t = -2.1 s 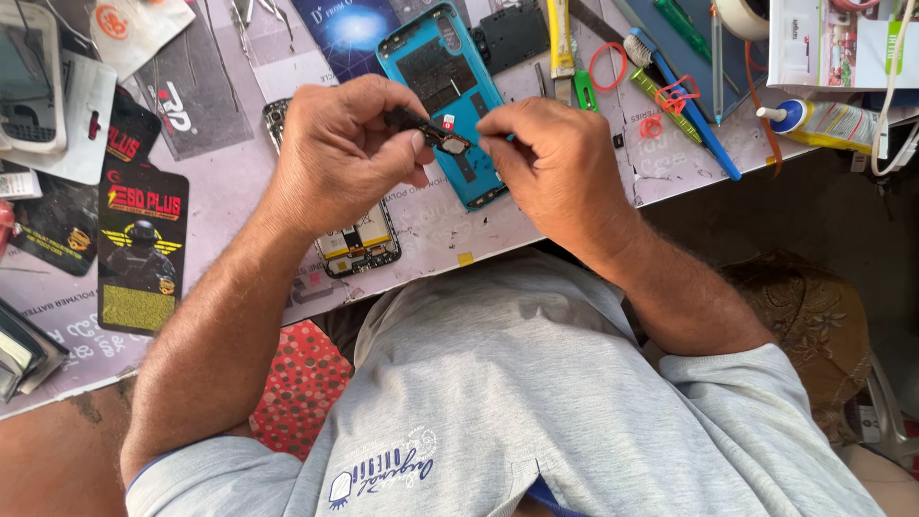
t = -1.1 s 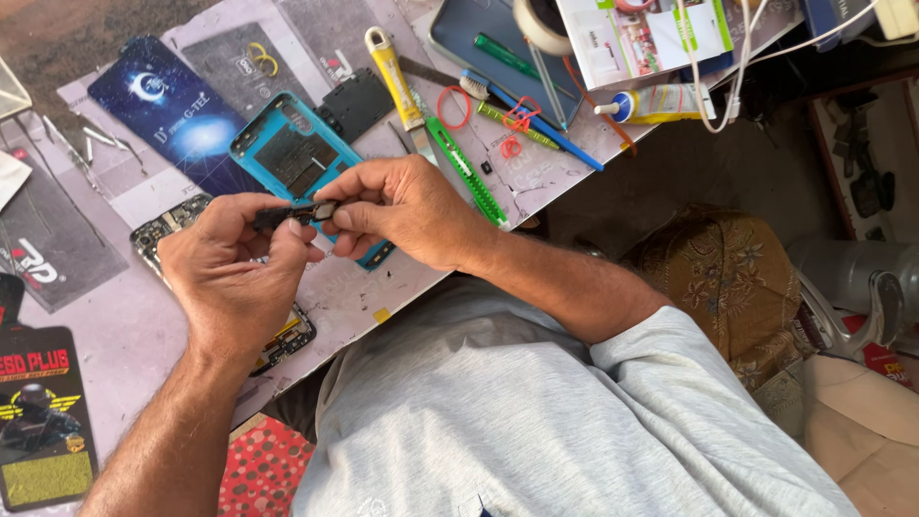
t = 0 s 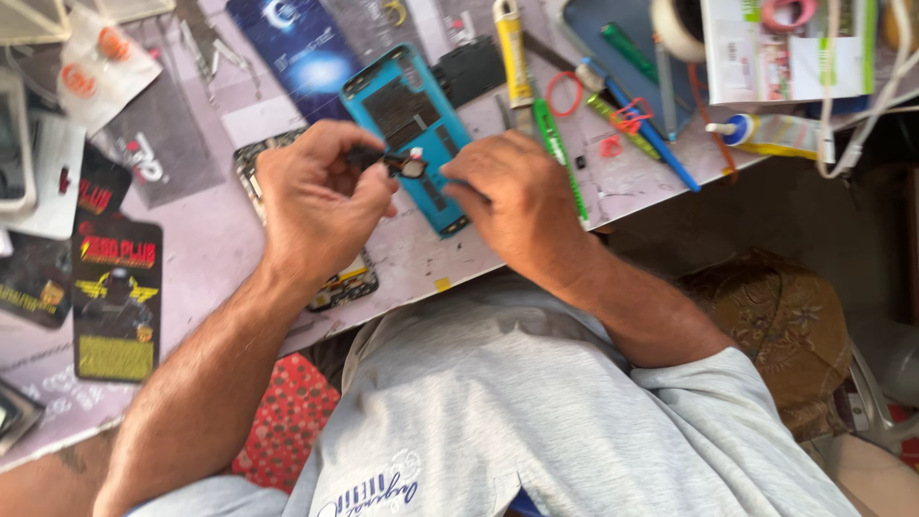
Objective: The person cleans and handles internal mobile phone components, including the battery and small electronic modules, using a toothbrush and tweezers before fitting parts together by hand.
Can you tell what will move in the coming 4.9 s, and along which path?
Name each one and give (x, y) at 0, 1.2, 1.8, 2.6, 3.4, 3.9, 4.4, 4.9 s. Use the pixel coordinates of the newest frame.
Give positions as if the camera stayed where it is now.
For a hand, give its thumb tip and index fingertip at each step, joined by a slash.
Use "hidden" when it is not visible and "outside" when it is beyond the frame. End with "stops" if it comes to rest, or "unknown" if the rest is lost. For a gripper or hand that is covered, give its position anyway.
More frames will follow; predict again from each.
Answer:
black phone speaker module: (388, 162) (390, 168) (385, 165) (396, 178) (405, 152) (401, 146) (393, 158) (382, 163)
metal tweezers: (505, 118) (505, 118) (505, 118) (505, 118) (505, 118) (505, 118) (505, 118) (513, 138)
left hand: (379, 164)/(381, 148) (386, 173)/(386, 157) (376, 167)/(381, 150) (396, 186)/(403, 170) (395, 154)/(400, 138) (396, 153)/(384, 148) (387, 150)/(372, 141) (401, 148)/(401, 128)
right hand: (450, 187)/(450, 169) (427, 171)/(421, 163) (432, 179)/(431, 166) (431, 196)/(435, 189) (494, 188)/(486, 179) (657, 129)/(667, 119) (526, 175)/(536, 151) (516, 152)/(532, 155)

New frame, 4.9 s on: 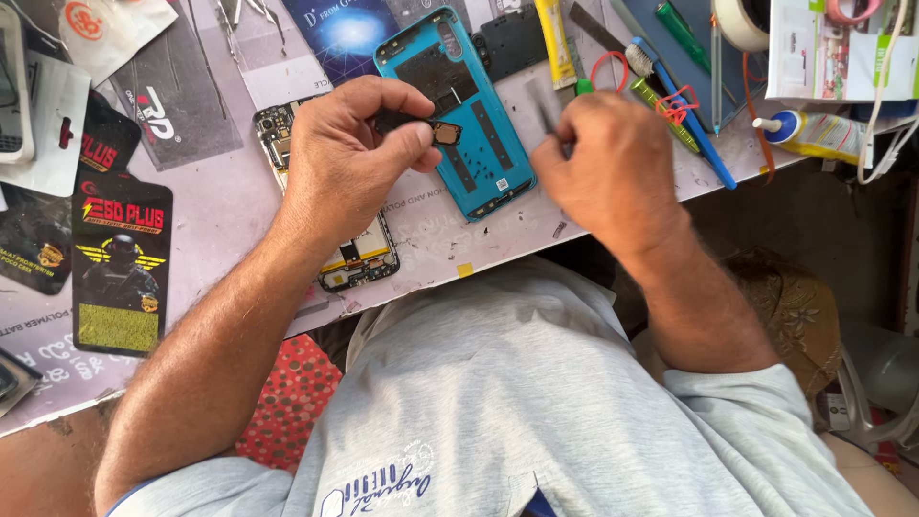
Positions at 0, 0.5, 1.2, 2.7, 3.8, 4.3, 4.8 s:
black phone speaker module: (419, 129) (408, 141) (403, 154) (398, 155) (408, 155) (428, 147) (448, 138)
metal tweezers: (549, 115) (556, 150) (547, 159) (564, 144) (555, 138) (591, 163) (621, 185)
left hand: (442, 115)/(444, 92) (421, 140)/(415, 129) (430, 152)/(420, 146) (439, 135)/(430, 133) (426, 154)/(419, 152) unknown
right hand: (554, 131)/(570, 135) (548, 173)/(557, 141) (535, 168)/(560, 147) (527, 157)/(550, 138) (530, 149)/(556, 129) (564, 167)/(590, 138) (599, 192)/(631, 149)

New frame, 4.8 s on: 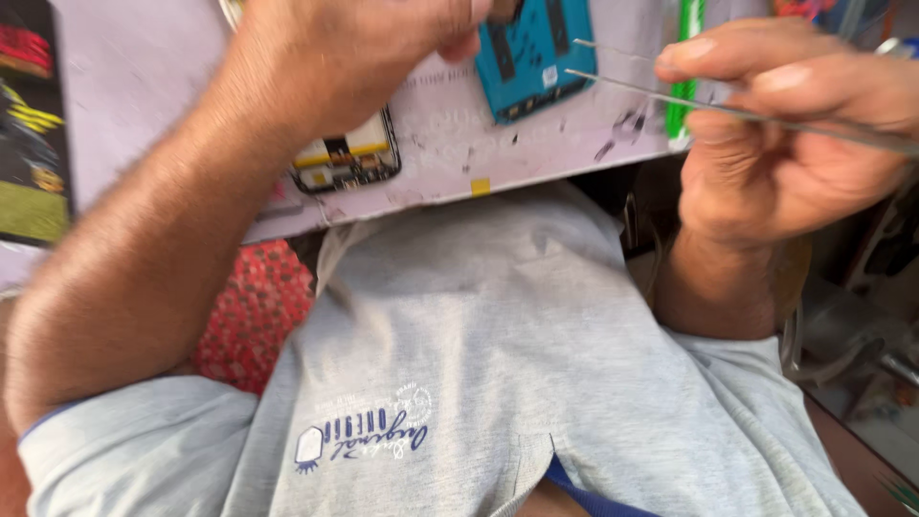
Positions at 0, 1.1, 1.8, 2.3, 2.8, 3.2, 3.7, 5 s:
black phone speaker module: (503, 9) (427, 94) (391, 136) (378, 133) (461, 117) (431, 110) (445, 71) outside
metal tweezers: (747, 112) (563, 92) (525, 92) (596, 69) (749, 47) stops
left hand: (479, 2)/(487, 2) (389, 139)/(386, 60) (350, 172)/(343, 123) (338, 165)/(331, 121) (420, 151)/(414, 114) (400, 151)/(388, 107) (400, 102)/(424, 26) outside
right hand: (701, 118)/(762, 63) (486, 110)/(484, 73) (445, 147)/(435, 107) (563, 85)/(559, 70) (539, 142)/(570, 54) (458, 128)/(449, 76) (475, 101)/(471, 33) unknown

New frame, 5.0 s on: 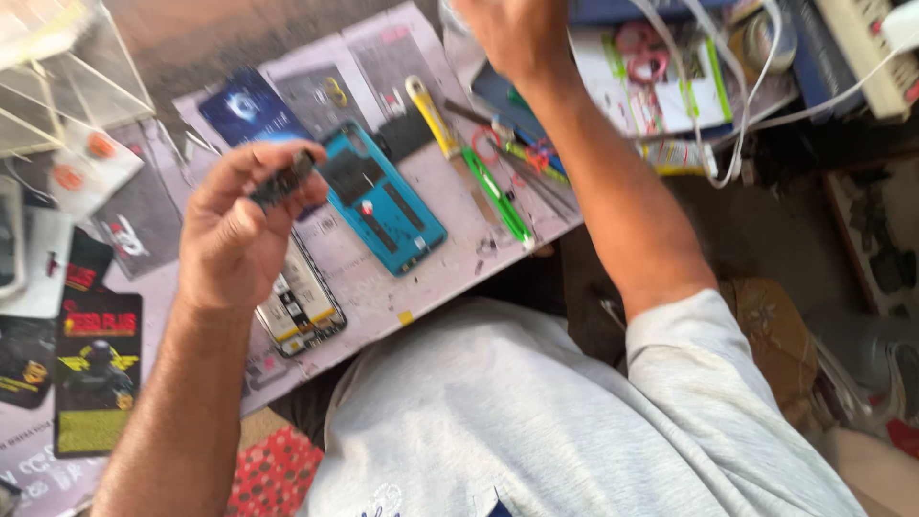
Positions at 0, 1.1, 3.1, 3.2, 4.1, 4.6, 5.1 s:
black phone speaker module: (284, 180) (255, 194) (287, 165) (289, 167) (315, 181) (312, 182) (295, 179)
blue toothbrush: (528, 132) (528, 132) (528, 132) (528, 132) (528, 132) (510, 118) (573, 55)
left hand: (248, 214)/(283, 166) (215, 234)/(271, 156) (246, 202)/(286, 151) (247, 202)/(290, 149) (284, 215)/(315, 163) (285, 216)/(314, 162) (268, 218)/(302, 142)

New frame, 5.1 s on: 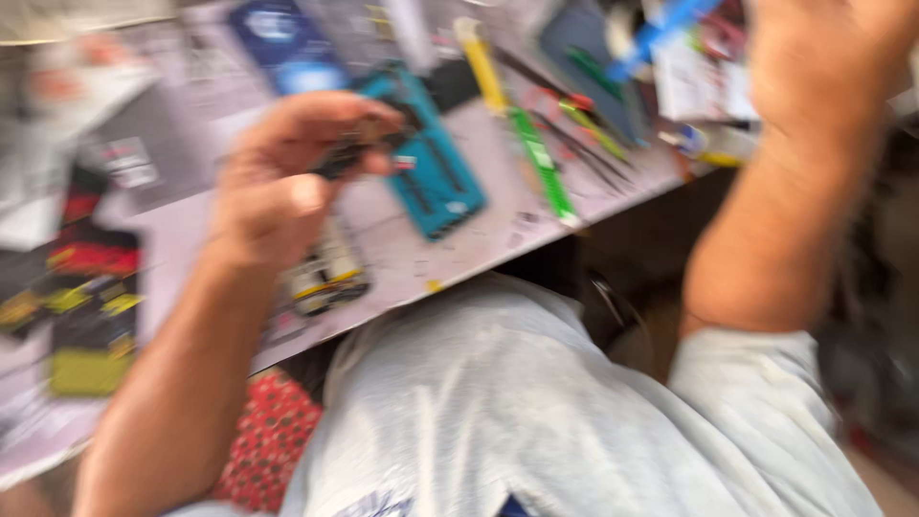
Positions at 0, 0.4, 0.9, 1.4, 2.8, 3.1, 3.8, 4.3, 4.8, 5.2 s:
black phone speaker module: (352, 146) (306, 132) (274, 102) (309, 135) (308, 136) (315, 129) (330, 138) (324, 128) (299, 110) (306, 115)
blue toothbrush: (663, 32) (409, 65) (476, 30) (358, 123) (379, 128) (339, 189) (361, 130) (345, 112) (432, 144) (381, 123)
left hand: (323, 190)/(359, 104) (262, 183)/(321, 68) (237, 166)/(277, 65) (286, 175)/(322, 71) (277, 190)/(319, 68) (290, 184)/(318, 64) (323, 192)/(334, 79) (319, 163)/(332, 61) (271, 167)/(295, 78) (267, 173)/(311, 68)
right hand: outside (417, 63)/(432, 37) outside (382, 128)/(371, 94) (417, 128)/(411, 102) (374, 182)/(364, 148) (347, 110)/(354, 92) (354, 105)/(370, 92) (433, 156)/(437, 142) (422, 135)/(419, 88)

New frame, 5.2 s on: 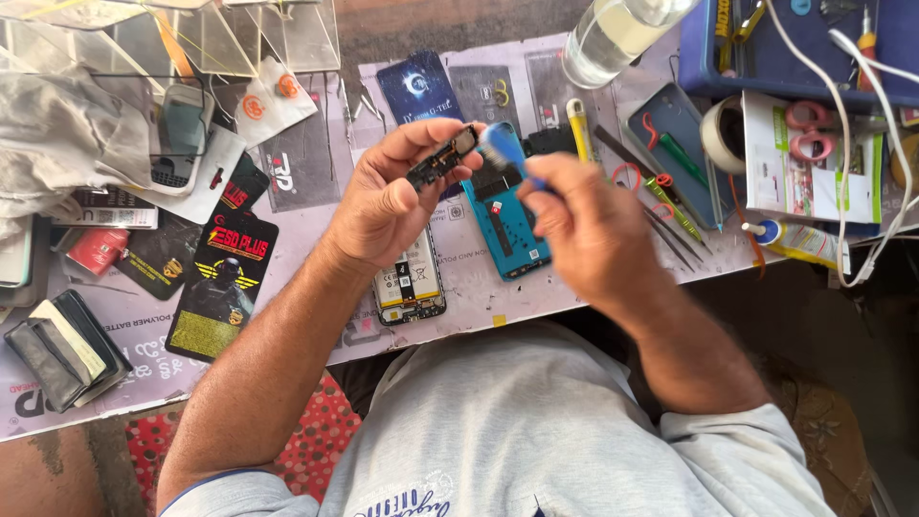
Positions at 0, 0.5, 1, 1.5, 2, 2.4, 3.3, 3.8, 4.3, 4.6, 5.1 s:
black phone speaker module: (442, 158) (437, 177) (446, 162) (451, 163) (452, 161) (443, 174) (459, 157) (449, 175) (453, 130) (439, 150) (435, 172)
blue toothbrush: (528, 172) (497, 172) (457, 204) (462, 195) (464, 197) (484, 191) (475, 206) (519, 177) (679, 156) (670, 168) (651, 192)
left hand: (407, 194)/(452, 125) (419, 201)/(456, 134) (419, 194)/(461, 120) (420, 203)/(458, 126) (417, 203)/(459, 125) (419, 206)/(465, 127) (422, 204)/(458, 132) (424, 206)/(459, 142) (411, 152)/(449, 123) (398, 146)/(448, 125) (397, 152)/(440, 151)
right hand: (526, 190)/(536, 154) (495, 208)/(499, 179) (466, 233)/(469, 206) (469, 216)/(471, 190) (471, 230)/(472, 204) (489, 215)/(494, 187) (473, 228)/(477, 201) (499, 204)/(507, 176) (662, 179)/(680, 168) (586, 170)/(610, 146) (460, 168)/(471, 154)

